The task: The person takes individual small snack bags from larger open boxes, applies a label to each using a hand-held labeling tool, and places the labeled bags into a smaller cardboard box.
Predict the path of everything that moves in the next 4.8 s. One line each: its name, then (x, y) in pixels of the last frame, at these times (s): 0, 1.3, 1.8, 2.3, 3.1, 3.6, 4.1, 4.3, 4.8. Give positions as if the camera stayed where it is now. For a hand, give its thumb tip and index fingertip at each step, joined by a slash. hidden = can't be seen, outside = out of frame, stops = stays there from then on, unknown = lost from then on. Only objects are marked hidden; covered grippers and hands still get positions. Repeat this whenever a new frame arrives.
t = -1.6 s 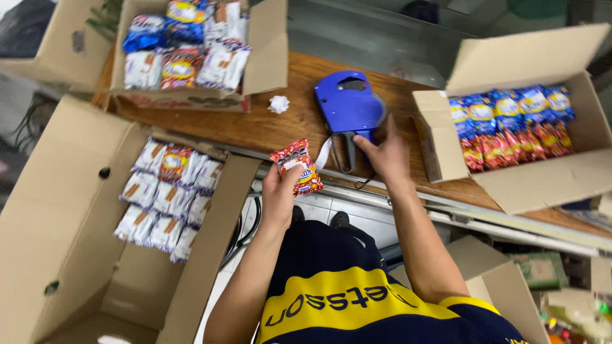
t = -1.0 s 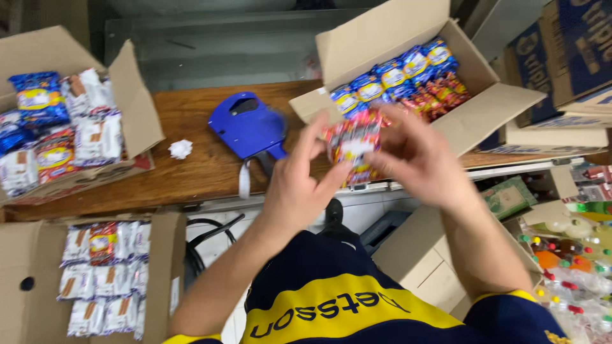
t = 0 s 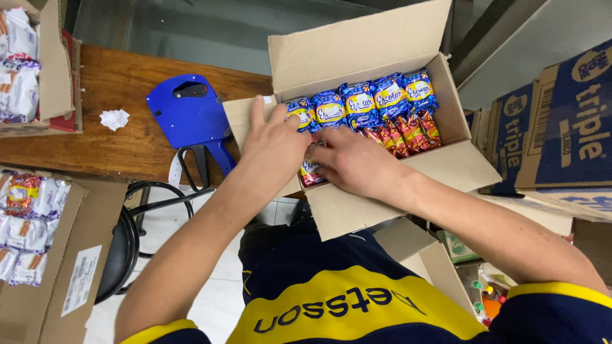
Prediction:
red snack bag: outside outside outside outside outside outside (92, 174) (120, 185) (150, 207)
left hand: (300, 143)/(306, 140) (164, 207)/(168, 194) outside outside outside outside (81, 168)/(96, 207) (107, 179)/(130, 208) (135, 207)/(155, 237)
right hand: (321, 171)/(310, 158) (201, 257)/(196, 248) outside outside outside outside (87, 179)/(92, 182) (119, 187)/(120, 189) (156, 219)/(159, 221)

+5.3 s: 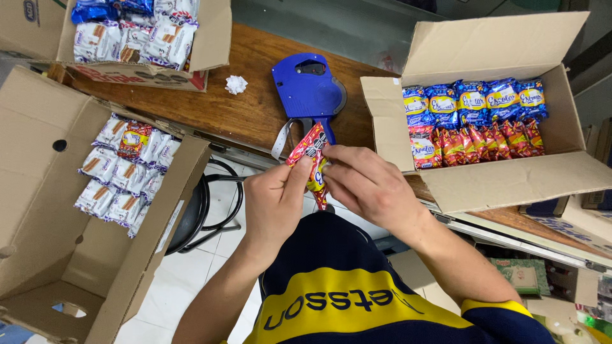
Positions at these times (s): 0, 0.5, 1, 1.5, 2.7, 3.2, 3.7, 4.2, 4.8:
red snack bag: (314, 163) (311, 159) (301, 163) (296, 171) (169, 143) (167, 145) (158, 130) (194, 122) (196, 122)
left hand: (305, 160)/(308, 188) (301, 160)/(305, 184) (289, 164)/(301, 179) (279, 172)/(293, 182) (149, 139)/(167, 153) (142, 143)/(161, 146) (155, 127)/(161, 122) (186, 122)/(194, 114) (187, 120)/(199, 113)
right hand: (325, 172)/(325, 172) (326, 163)/(321, 164) (321, 164)/(319, 168) (325, 157)/(322, 166) (236, 92)/(242, 92) (240, 92)/(238, 81) (318, 134)/(343, 127) (301, 119)/(322, 122) (288, 128)/(318, 134)

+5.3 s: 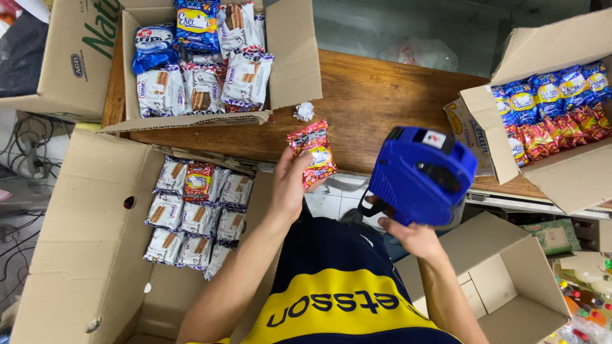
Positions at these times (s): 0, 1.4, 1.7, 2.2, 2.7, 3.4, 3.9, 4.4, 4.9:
red snack bag: (314, 153) (401, 184) (378, 188) (343, 167) (339, 140) (389, 146) (498, 173) outside (574, 127)
blue hand-held label gun: (422, 177) (456, 229) (438, 206) (390, 126) (387, 95) stops
left hand: (312, 152)/(308, 143) (394, 189)/(388, 177) (384, 190)/(360, 176) (358, 168)/(332, 153) (350, 141)/(333, 124) (392, 150)/(390, 129) (493, 173)/(476, 148) (593, 172)/(583, 154) (520, 155)/(512, 143)
right hand: (367, 213)/(368, 208) (458, 270)/(469, 267) (447, 248)/(447, 234) (399, 157)/(432, 124) (397, 129)/(426, 104) (393, 166)/(393, 138) (491, 198)/(487, 174) outside (596, 133)/(583, 101)

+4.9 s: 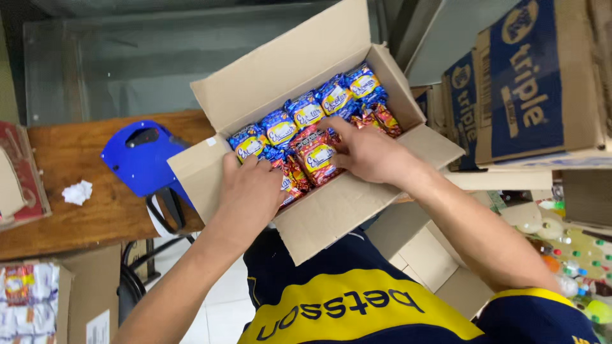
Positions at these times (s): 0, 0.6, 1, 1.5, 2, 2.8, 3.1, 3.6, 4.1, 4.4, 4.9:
red snack bag: (318, 156) (304, 170) (302, 173) (305, 168) stops
blue snack bag: outside outside outside outside outside outside outside outside outside (8, 279) outside
left hand: (284, 194)/(275, 181) (285, 192)/(277, 179) (286, 192)/(278, 179) (249, 225)/(235, 225) (68, 319)/(67, 309) outside outside outside (6, 267)/(30, 255) (26, 284)/(47, 266) (7, 328)/(25, 304)
right hand: (333, 160)/(317, 128) (319, 173)/(300, 168) (315, 176)/(297, 168) (279, 191)/(272, 172) (59, 311)/(71, 303) outside outside outside (13, 253)/(6, 255) (41, 274)/(34, 278) (37, 292)/(22, 304)

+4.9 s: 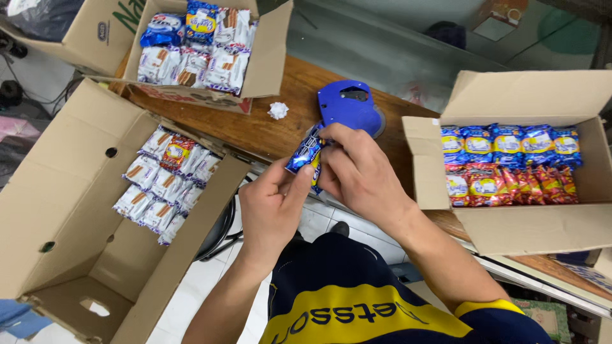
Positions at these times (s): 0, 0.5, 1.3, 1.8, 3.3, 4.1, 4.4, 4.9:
blue snack bag: (308, 157) (186, 136) (154, 134) (216, 157) (234, 160) (305, 209) (325, 228) (332, 232)
blue hand-held label gun: (349, 107) (349, 107) (349, 107) (349, 107) (349, 151) (350, 269) (379, 270) (370, 255)
left hand: (308, 169)/(303, 162) (218, 152)/(222, 145) (182, 154)/(190, 155) (227, 163)/(232, 170) (242, 163)/(249, 162) (298, 199)/(298, 194) (313, 217)/(314, 211) (322, 228)/(323, 220)
right hand: (326, 157)/(326, 159) (247, 138)/(236, 138) (264, 130)/(264, 133) (275, 114)/(274, 114) (338, 189)/(354, 176) (350, 317)/(342, 297) (363, 320)/(363, 300) (371, 303)/(371, 283)

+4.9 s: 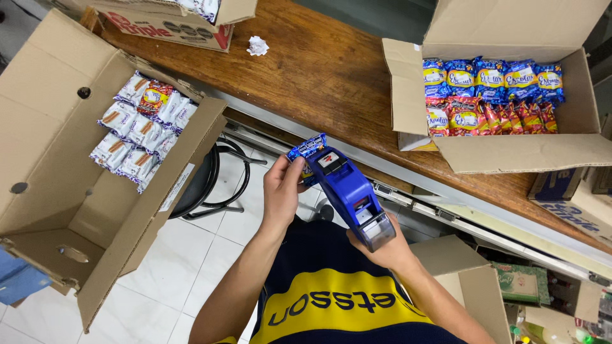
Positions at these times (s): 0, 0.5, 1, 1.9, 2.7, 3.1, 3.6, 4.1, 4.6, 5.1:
blue snack bag: (307, 156) (275, 150) (245, 132) (205, 65) (297, 87) (387, 97) outside (579, 62) (557, 66) (578, 33)
blue hand-held label gun: (349, 194) (356, 185) (327, 88) (310, 28) stops
left hand: (300, 161)/(302, 157) (261, 147)/(263, 142) (253, 129)/(245, 119) (211, 59)/(213, 60) (295, 77)/(303, 81) (383, 92)/(379, 94) (479, 116)/(470, 101) (456, 129)/(445, 119) (451, 130)/(444, 120) (426, 107)/(423, 100)
right hand: (348, 238)/(349, 220) (351, 232)/(354, 208) (328, 122)/(342, 106) (303, 59)/(348, 41) (308, 103)/(319, 80) (388, 126)/(429, 84) outside (606, 64)/(601, 54) (555, 87)/(559, 71) (559, 54)/(559, 42)

